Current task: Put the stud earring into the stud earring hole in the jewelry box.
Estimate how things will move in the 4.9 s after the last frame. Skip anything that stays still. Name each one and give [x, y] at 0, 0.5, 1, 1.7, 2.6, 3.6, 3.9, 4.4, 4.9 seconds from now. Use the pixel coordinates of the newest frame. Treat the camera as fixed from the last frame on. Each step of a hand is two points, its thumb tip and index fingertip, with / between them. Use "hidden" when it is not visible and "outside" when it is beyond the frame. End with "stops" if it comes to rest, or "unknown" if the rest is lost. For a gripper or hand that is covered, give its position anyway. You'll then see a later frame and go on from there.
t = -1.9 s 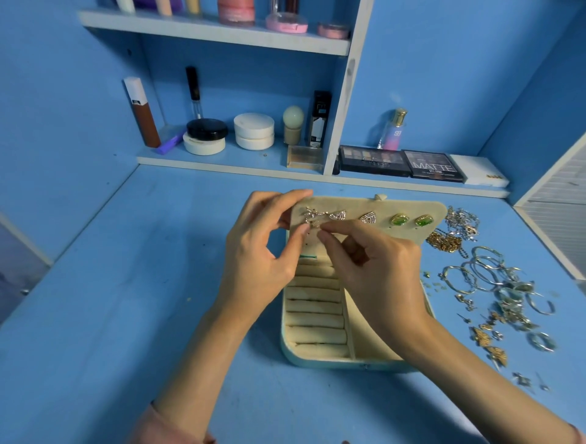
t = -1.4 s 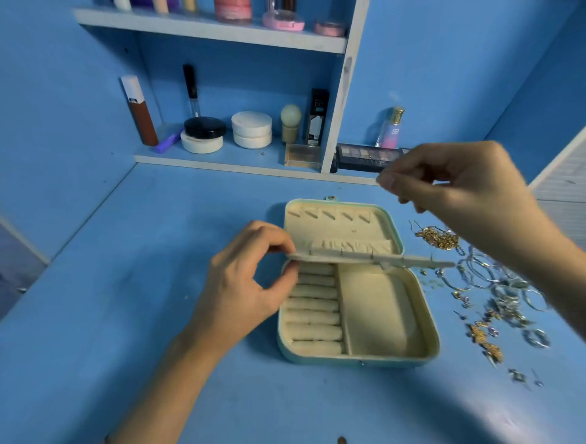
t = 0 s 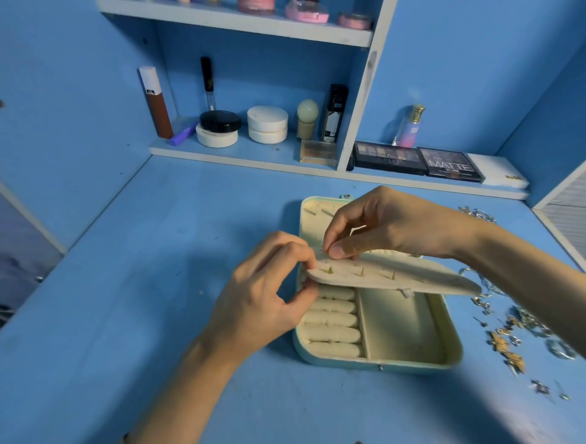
cream perforated earring panel of the jewelry box: [389, 275] [390, 274] [392, 273] [392, 267] [395, 263] [387, 225] [381, 216] [367, 214] [374, 216]
left hand: [308, 269]/[307, 260] [307, 263]/[307, 259] [306, 263]/[307, 260] [307, 256]/[308, 249] [319, 250]/[311, 249] [338, 205]/[325, 198] [333, 196]/[325, 179] [316, 218]/[312, 170] [320, 219]/[324, 171]
right hand: [329, 257]/[323, 256] [327, 259]/[321, 261] [326, 262]/[323, 265] [378, 268]/[368, 247] [332, 250]/[325, 250] [409, 168]/[400, 168] [456, 232]/[447, 232] [507, 344]/[502, 338] [505, 346]/[497, 340]

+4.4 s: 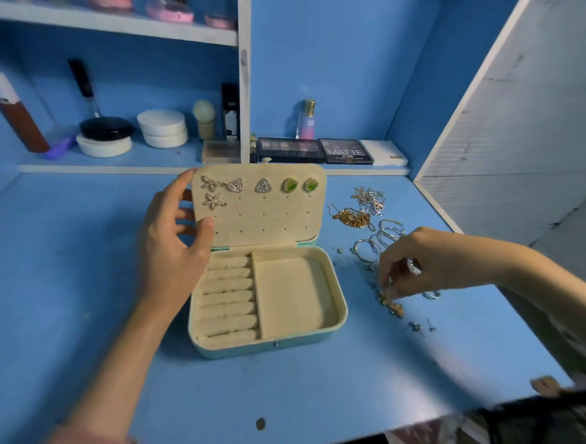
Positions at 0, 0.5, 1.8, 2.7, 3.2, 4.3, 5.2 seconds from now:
gold fan-shaped stud earring: [385, 299] [382, 298] [384, 292] [264, 235] [243, 215] [244, 220] [243, 221]
left hand: [209, 215]/[194, 169] [209, 216]/[198, 168] [210, 215]/[197, 169] [207, 216]/[195, 169] [212, 214]/[199, 173] [241, 217]/[197, 196] [240, 217]/[197, 197]
right hand: [385, 298]/[381, 293] [387, 300]/[379, 295] [368, 288]/[374, 284] [267, 232]/[270, 239] [244, 204]/[249, 208] [291, 248]/[277, 251] [347, 256]/[334, 252]

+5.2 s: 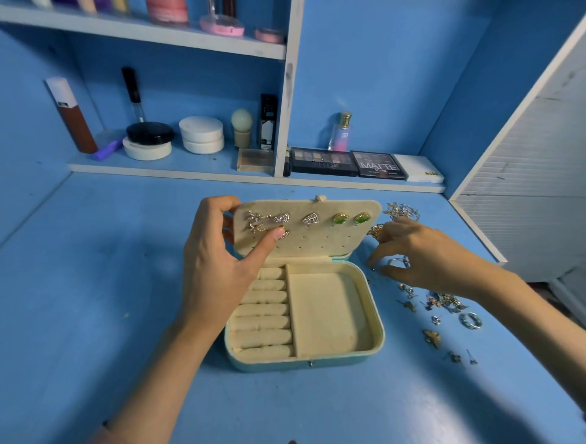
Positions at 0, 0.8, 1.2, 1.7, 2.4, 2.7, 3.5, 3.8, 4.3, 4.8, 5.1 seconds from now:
right hand: [380, 274]/[368, 270] [377, 265]/[369, 262] [379, 276]/[371, 275] [370, 285]/[365, 282] [410, 273]/[397, 280] [412, 281]/[403, 285] [370, 284]/[374, 280] [373, 281]/[368, 283] [395, 268]/[398, 269] [393, 267]/[389, 264] [386, 273]/[380, 271]

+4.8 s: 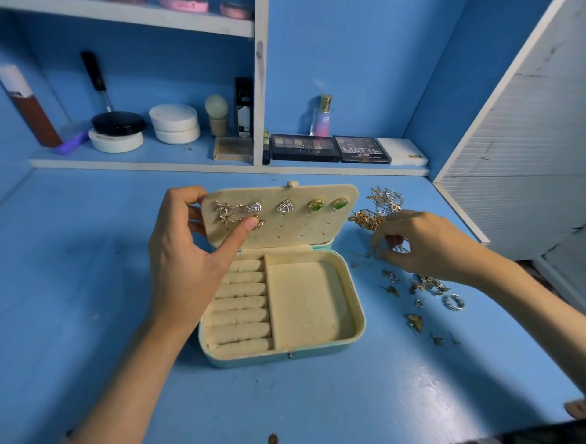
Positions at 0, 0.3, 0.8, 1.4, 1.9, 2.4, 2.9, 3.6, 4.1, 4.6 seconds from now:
right hand: [375, 253]/[372, 250] [369, 259]/[363, 257] [364, 246]/[363, 248] [361, 247]/[359, 246] [360, 241]/[360, 243] [355, 243]/[354, 243] [371, 247]/[364, 246] [352, 246]/[353, 246] [352, 241]/[349, 243] [354, 232]/[351, 235]

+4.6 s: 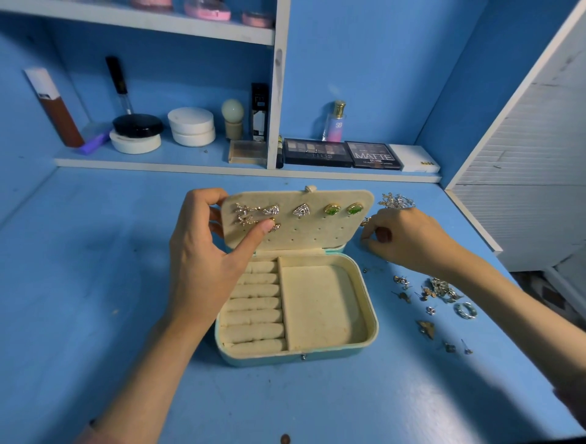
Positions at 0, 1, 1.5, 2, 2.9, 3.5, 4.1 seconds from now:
cream perforated earring panel of the jewelry box: [296, 221] [295, 221] [296, 222] [303, 251] [302, 250] [303, 252] [302, 255]
left hand: [270, 222]/[227, 199] [270, 221]/[227, 199] [272, 224]/[229, 204] [265, 254]/[230, 240] [264, 249]/[230, 241] [266, 252]/[231, 242] [263, 260]/[232, 244]
right hand: [366, 237]/[363, 240] [366, 245]/[355, 241] [359, 239]/[358, 241] [301, 221]/[296, 222] [272, 244]/[268, 247] [276, 248]/[271, 248] [276, 244]/[275, 249]

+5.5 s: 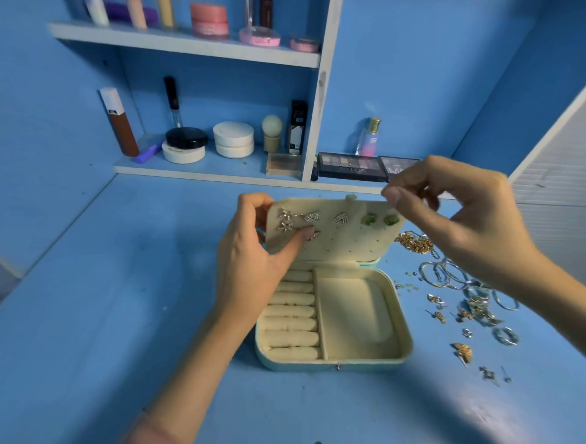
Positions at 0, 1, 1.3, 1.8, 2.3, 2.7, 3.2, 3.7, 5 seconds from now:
cream perforated earring panel of the jewelry box: [333, 232] [335, 228] [334, 228] [334, 227] [332, 226] [333, 224] [334, 224] [334, 224] [330, 220]
gold fan-shaped stud earring: [463, 352] [468, 353] [459, 348] [422, 311] [336, 262] [324, 243] [332, 238] [334, 242] [325, 241]
left hand: [317, 231]/[275, 208] [319, 230]/[282, 197] [318, 233]/[282, 198] [316, 230]/[281, 199] [307, 224]/[276, 195] [299, 218]/[281, 198] [299, 217]/[283, 196] [297, 217]/[283, 198] [300, 225]/[275, 174]
right hand: [386, 195]/[386, 204] [466, 363]/[461, 357] [453, 356]/[449, 354] [420, 309]/[400, 311] [340, 264]/[330, 255] [325, 246]/[323, 224] [334, 239]/[331, 231] [337, 237]/[336, 222] [329, 237]/[338, 215]

